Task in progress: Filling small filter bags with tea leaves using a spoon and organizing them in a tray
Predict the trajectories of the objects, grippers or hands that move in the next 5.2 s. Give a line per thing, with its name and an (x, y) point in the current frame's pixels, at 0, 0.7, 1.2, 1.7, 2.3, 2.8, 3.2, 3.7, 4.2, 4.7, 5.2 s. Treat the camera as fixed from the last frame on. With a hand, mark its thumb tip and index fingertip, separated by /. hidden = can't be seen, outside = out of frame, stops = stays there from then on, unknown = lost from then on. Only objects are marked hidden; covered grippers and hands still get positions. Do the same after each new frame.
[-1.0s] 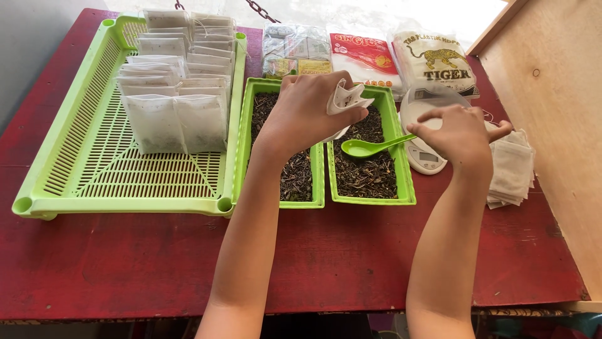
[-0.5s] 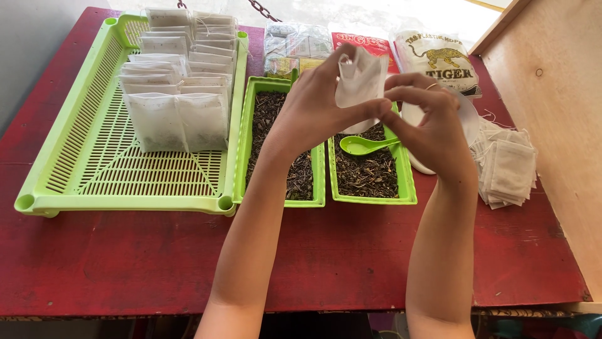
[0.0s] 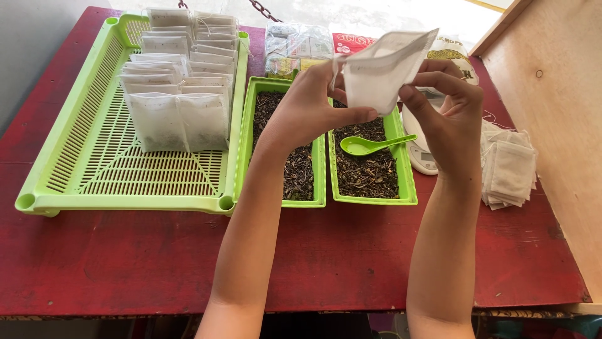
white filter bag with tea leaves: (384, 75) (383, 66) (386, 62) (371, 63) (382, 59) (388, 75) (383, 90) (370, 113) (369, 126) (363, 123) (366, 115)
left hand: (379, 114)/(372, 70) (363, 96)/(354, 100) (341, 101)/(358, 106) (374, 121)/(348, 101) (361, 106)/(342, 109) (363, 115)/(359, 99) (374, 100)/(361, 98) (371, 96)/(363, 93) (376, 110)/(359, 89) (360, 94)/(358, 95) (371, 107)/(344, 74)
right hand: (399, 89)/(404, 82) (379, 102)/(378, 87) (387, 100)/(385, 91) (383, 101)/(382, 103) (381, 104)/(379, 92) (368, 115)/(375, 115) (380, 108)/(375, 106) (383, 98)/(385, 96) (375, 102)/(386, 103) (415, 91)/(384, 89) (384, 99)/(390, 95)

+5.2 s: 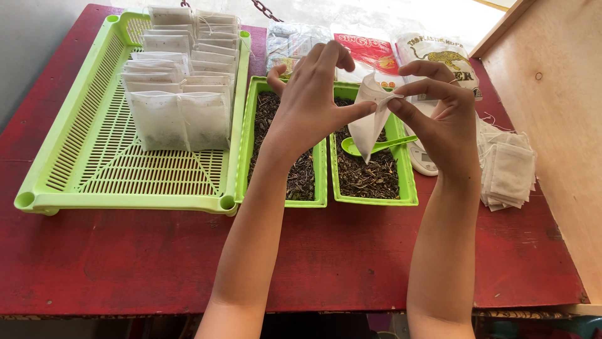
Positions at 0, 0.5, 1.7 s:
left hand: (375, 108)/(348, 74) (364, 94)/(360, 90) (374, 111)/(371, 95)
right hand: (388, 99)/(394, 96) (391, 104)/(405, 89) (383, 107)/(390, 103)

